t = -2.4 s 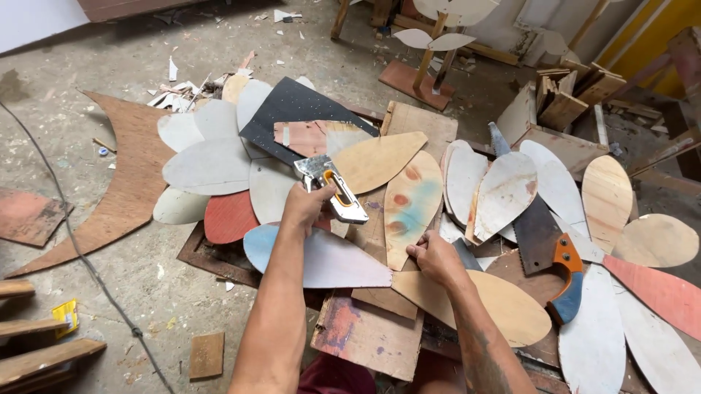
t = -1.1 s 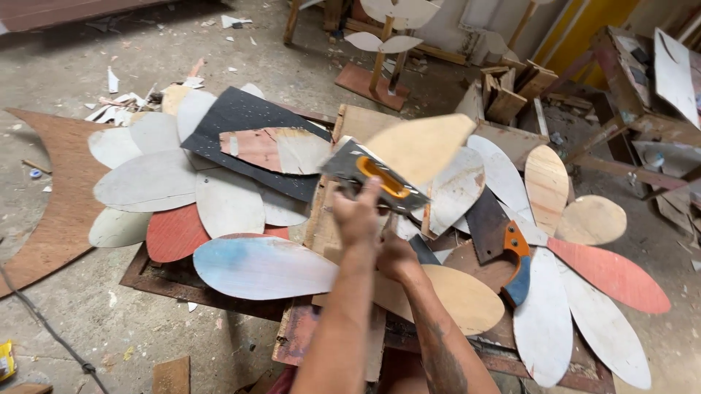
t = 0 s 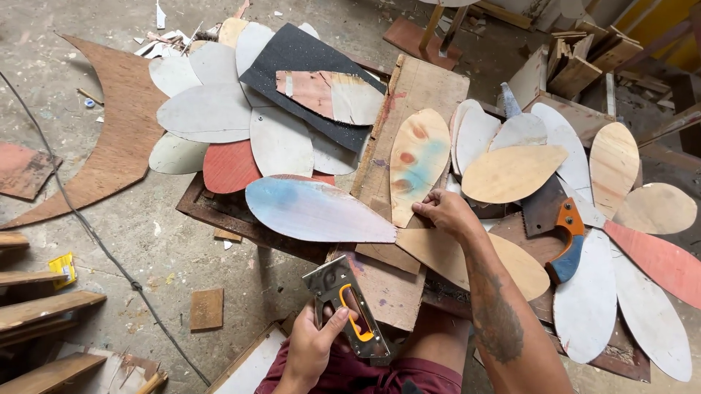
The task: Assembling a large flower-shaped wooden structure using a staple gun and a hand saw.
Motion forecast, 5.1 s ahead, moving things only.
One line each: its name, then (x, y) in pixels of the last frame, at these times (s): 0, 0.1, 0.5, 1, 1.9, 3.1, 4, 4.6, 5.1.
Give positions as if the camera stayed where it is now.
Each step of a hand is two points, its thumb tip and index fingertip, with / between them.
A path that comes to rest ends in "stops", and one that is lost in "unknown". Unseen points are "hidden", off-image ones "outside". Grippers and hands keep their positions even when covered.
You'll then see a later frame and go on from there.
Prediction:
metal staple gun with orange trim: (348, 308) (349, 306) (351, 305) (364, 286) (373, 267) stops
left hand: (343, 311)/(344, 306) (344, 309)/(344, 304) (346, 305)/(341, 310) (362, 292)/(359, 294) (372, 271)/(364, 279) stops
right hand: (414, 207)/(424, 212) (414, 207)/(423, 211) (411, 212)/(420, 214) (411, 212)/(420, 215) (413, 214)/(424, 214) (414, 210)/(422, 213) (412, 210)/(422, 215) (411, 200)/(419, 188) (414, 195)/(426, 191)

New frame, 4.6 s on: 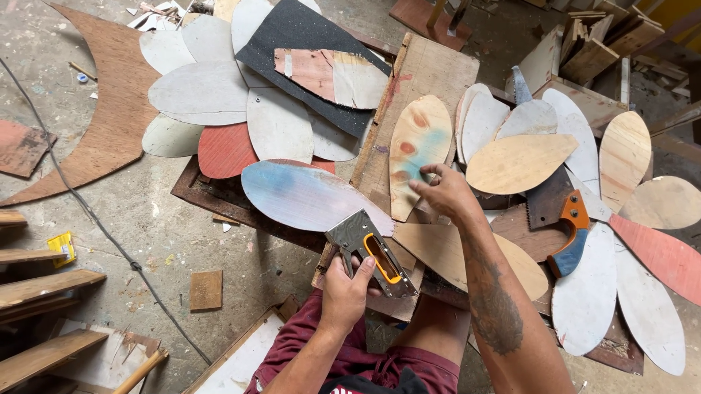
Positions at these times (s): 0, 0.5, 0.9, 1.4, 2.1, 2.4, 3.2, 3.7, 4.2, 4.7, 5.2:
metal staple gun with orange trim: (370, 254) (368, 251) (369, 251) (369, 250) (370, 251) (370, 252) (371, 252) (388, 263) stops
left hand: (371, 260)/(363, 268) (368, 259)/(361, 266) (368, 258)/(360, 266) (369, 259)/(361, 266) (369, 259)/(362, 266) (369, 259)/(362, 266) (370, 260)/(363, 267) (385, 271)/(380, 279) stops
right hand: (413, 186)/(422, 173) (416, 180)/(430, 177) (421, 173)/(433, 174) (425, 180)/(427, 184) stops

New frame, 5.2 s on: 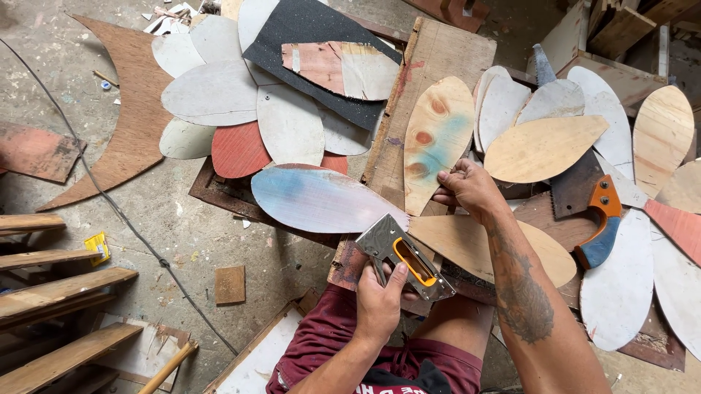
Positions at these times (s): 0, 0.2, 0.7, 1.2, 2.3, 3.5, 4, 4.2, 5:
metal staple gun with orange trim: (405, 258) (403, 261) (371, 261) (368, 258) (401, 255) (401, 252) (400, 251) (395, 250) (406, 202)
left hand: (402, 267)/(397, 274) (400, 269)/(396, 275) (365, 273)/(360, 279) (362, 271)/(361, 273) (401, 266)/(398, 272) (403, 264)/(399, 270) (400, 263)/(397, 270) (394, 262)/(389, 271) (398, 234)/(387, 210)

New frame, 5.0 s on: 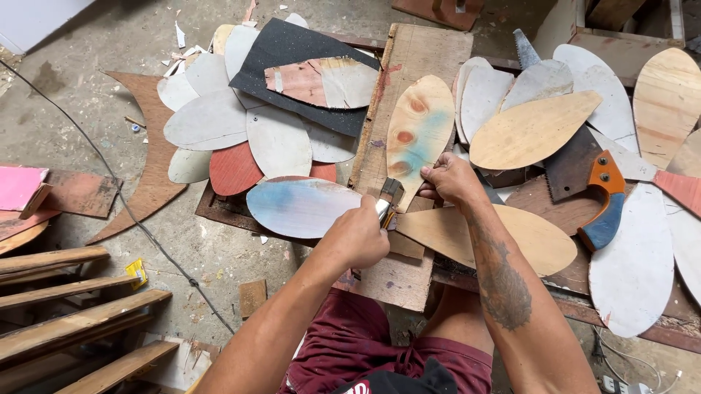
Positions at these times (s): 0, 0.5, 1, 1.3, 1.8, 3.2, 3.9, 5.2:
metal staple gun with orange trim: (387, 205) (385, 211) (361, 261) (359, 257) (356, 252) (356, 254) (355, 253) (358, 221)
left hand: (381, 236)/(371, 213) (382, 239)/(370, 206) (364, 278)/(350, 253) (359, 277)/(350, 252) (355, 277)/(344, 245) (355, 278)/(342, 244) (355, 278)/(345, 243) (361, 248)/(346, 221)
right hand: (425, 168)/(433, 169) (421, 168)/(429, 171) (422, 174)/(431, 176) (427, 174)/(436, 176) (418, 177)/(427, 168) (398, 212)/(414, 185) (397, 211)/(414, 197) (404, 209)/(409, 203)

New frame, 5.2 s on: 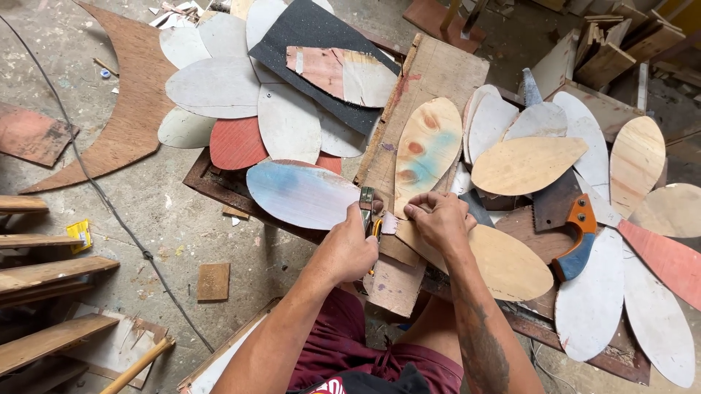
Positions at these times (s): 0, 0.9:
right hand: (407, 209)/(412, 204) (402, 210)/(422, 186)

